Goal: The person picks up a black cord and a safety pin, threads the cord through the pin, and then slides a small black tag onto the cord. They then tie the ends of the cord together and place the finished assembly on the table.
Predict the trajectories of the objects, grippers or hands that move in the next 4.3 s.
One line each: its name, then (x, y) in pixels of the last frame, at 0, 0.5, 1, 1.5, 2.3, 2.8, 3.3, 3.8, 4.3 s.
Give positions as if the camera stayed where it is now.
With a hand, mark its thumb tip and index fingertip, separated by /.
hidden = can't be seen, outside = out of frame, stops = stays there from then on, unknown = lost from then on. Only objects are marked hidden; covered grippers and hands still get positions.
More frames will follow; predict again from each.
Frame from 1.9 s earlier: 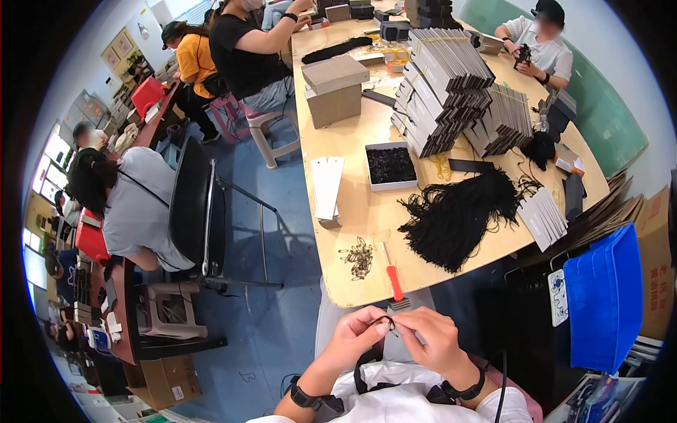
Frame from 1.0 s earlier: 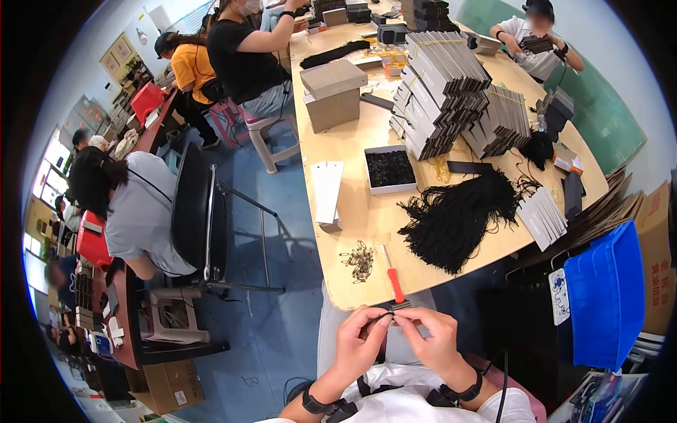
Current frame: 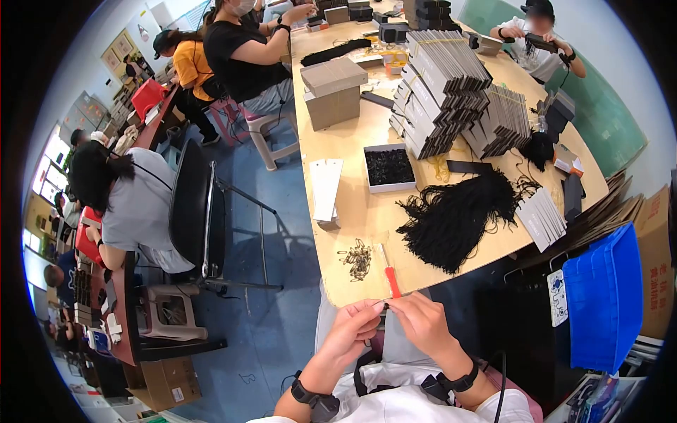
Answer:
black cord: (385, 306) (386, 306) (385, 305) (387, 312) (397, 328) (398, 322) (396, 330) (397, 333) (419, 317)
left hand: (380, 306)/(385, 307) (380, 305)/(382, 303) (381, 308)/(383, 306) (381, 309)/(386, 310) (377, 323)/(381, 318) (369, 322)/(367, 312) (370, 323)/(373, 315) (359, 321)/(369, 306) (399, 321)/(400, 313)
right hand: (395, 310)/(393, 300) (397, 312)/(393, 303) (394, 313)/(391, 303) (389, 320)/(386, 306) (412, 329)/(408, 326) (430, 320)/(427, 319) (428, 331)/(426, 327) (433, 337)/(432, 332) (441, 317)/(440, 316)

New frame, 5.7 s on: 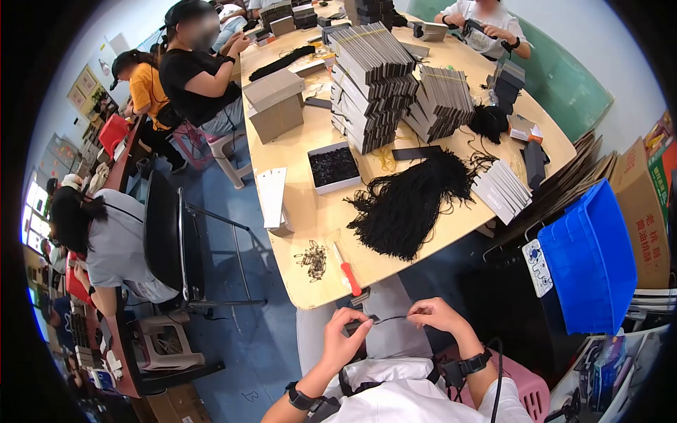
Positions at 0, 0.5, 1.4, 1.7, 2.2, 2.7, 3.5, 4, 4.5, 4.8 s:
black cord: (391, 318) (371, 328) (368, 323) (338, 308) hidden hidden hidden hidden hidden hidden
black and white paper tag: (371, 319) (392, 325) (371, 330) (382, 331) (436, 228) (489, 192) (485, 203) (485, 203) (485, 203) hidden
black cord: hidden hidden hidden hidden hidden hidden hidden (341, 258) (329, 280) (329, 283)
small metal safety pin: hidden hidden hidden hidden hidden hidden hidden (297, 263) (322, 283) (323, 283)
left hand: (368, 322)/(365, 321) (361, 330)/(359, 327) (364, 322)/(361, 307) (311, 289)/(304, 288) (356, 276)/(347, 244) (296, 292)/(294, 272) (292, 266)/(288, 258) (294, 265)/(290, 266) (322, 288)/(315, 280) (324, 287)/(316, 279)
right hand: (410, 319)/(409, 319) (386, 331)/(384, 327) (363, 340)/(352, 307) (380, 339)/(361, 313) (433, 240)/(446, 226) (490, 203)/(500, 192) (374, 236)/(364, 232) (346, 268)/(341, 263) (339, 282)/(330, 267) (336, 281)/(334, 273)

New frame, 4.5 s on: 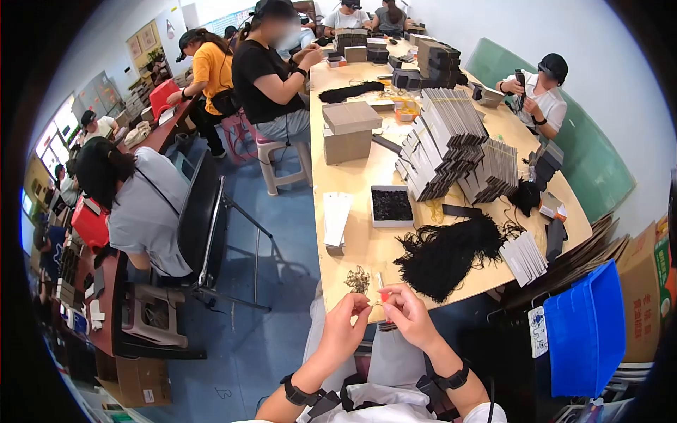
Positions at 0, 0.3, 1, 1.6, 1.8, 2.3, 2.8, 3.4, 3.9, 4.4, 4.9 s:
black cord: (378, 304) (376, 306) (380, 292) (376, 316) (374, 326) (390, 339) (387, 327) (387, 345) (391, 327) (386, 326) (386, 340)
small metal safety pin: (370, 305) (371, 305) (331, 294) hidden hidden hidden hidden hidden hidden hidden hidden
left hand: (370, 309)/(365, 301) (371, 309)/(366, 300) (328, 293)/(330, 295) (365, 313)/(370, 312) (363, 314)/(367, 313) (379, 331)/(382, 330) (381, 329)/(382, 328) (389, 341)/(389, 342) (384, 325)/(386, 327) (388, 333)/(387, 327) (384, 344)/(385, 343)
right hand: (386, 307)/(381, 292) (381, 306)/(380, 299) (449, 287)/(442, 285) (384, 324)/(386, 321) (384, 353)/(386, 349) (393, 325)/(393, 322) (394, 331)/(393, 328) (393, 342)/(392, 336) (396, 333)/(397, 329) (394, 329)/(394, 325) (395, 337)/(394, 336)

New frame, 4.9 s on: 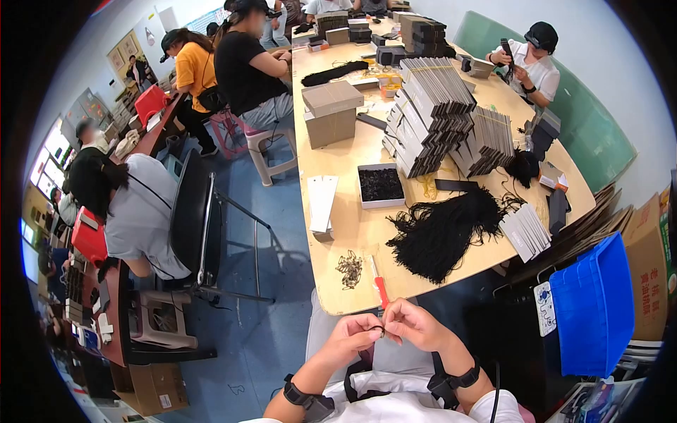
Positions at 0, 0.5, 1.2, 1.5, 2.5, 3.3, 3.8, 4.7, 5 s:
black cord: (380, 329) (376, 321) (375, 307) (377, 307) (380, 311) (383, 329) (389, 329) (387, 345) (388, 343)
left hand: (377, 333)/(379, 331) (375, 324)/(378, 320) (373, 310)/(370, 306) (374, 313)/(371, 309) (377, 312)/(379, 314) (382, 329)/(381, 326) (382, 327)/(385, 328) (373, 341)/(377, 334) (359, 342)/(364, 332)
right hand: (389, 325)/(388, 324) (387, 325)/(386, 317) (386, 312)/(387, 307) (385, 314)/(387, 309) (393, 321)/(387, 310) (395, 333)/(396, 327) (386, 336)/(384, 320) (401, 350)/(401, 345) (411, 344)/(410, 340)

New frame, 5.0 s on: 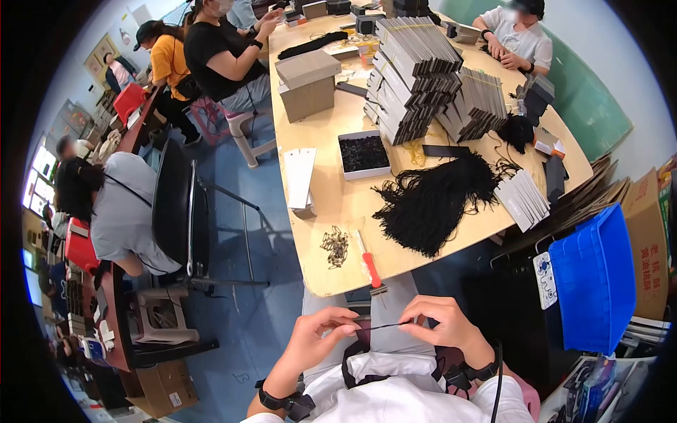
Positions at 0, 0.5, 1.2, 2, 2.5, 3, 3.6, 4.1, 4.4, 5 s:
black cord: (380, 327) (394, 314) (395, 302) (399, 314) (402, 314) (400, 326) (395, 328) (391, 312) (393, 315) (393, 321)
black and white paper tag: hidden hidden hidden (386, 311) (389, 310) (401, 311) (407, 332) (393, 328) (395, 330) (399, 336)
left hand: (349, 326)/(353, 315) (365, 312)/(367, 298) (369, 309)/(381, 296) (383, 315)/(380, 311) (385, 317)/(381, 315) (397, 330)/(395, 327) (404, 334)/(392, 325) (374, 312)/(363, 304) (386, 329)/(383, 317) (392, 333)/(387, 326)
right hand: (404, 327)/(403, 322) (427, 309)/(428, 307) (407, 303)/(409, 300) (413, 320)/(412, 316) (415, 319)/(414, 318) (402, 323)/(406, 319) (387, 344)/(379, 319) (388, 332)/(378, 320) (392, 328)/(386, 317) (391, 343)/(387, 330)

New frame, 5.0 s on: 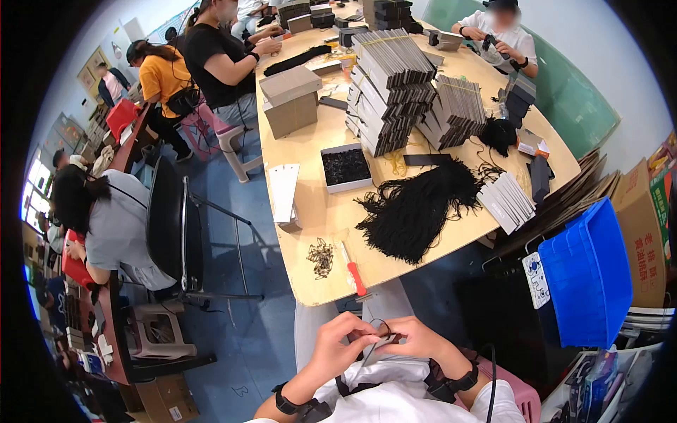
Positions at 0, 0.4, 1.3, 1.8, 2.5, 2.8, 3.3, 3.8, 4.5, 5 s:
black cord: (378, 327) (347, 328) hidden hidden hidden hidden hidden hidden hidden hidden
black and white paper tag: (382, 341) (373, 341) (487, 205) (491, 200) (490, 211) stops
black cord: hidden hidden hidden hidden hidden (361, 236) (334, 273) (332, 282) (341, 286) (337, 272)
small metal safety pin: hidden hidden hidden hidden hidden (311, 273) (323, 276) (328, 283) (337, 287) (294, 282)
left hand: (377, 339)/(372, 332) (330, 314)/(321, 311) (370, 289)/(362, 250) (311, 276)/(304, 267) (314, 278)/(309, 276) (310, 278)/(306, 275) (322, 282)/(314, 276) (328, 287)/(320, 280) (334, 290)/(335, 287) (293, 280)/(291, 281)
right hand: (377, 348)/(373, 336) (380, 355)/(384, 346) (494, 224)/(499, 213) (487, 209)/(490, 200) (374, 246)/(377, 244) (363, 241)/(365, 239) (339, 278)/(331, 265) (336, 280)/(331, 271) (343, 283)/(342, 281) (407, 263)/(401, 260)

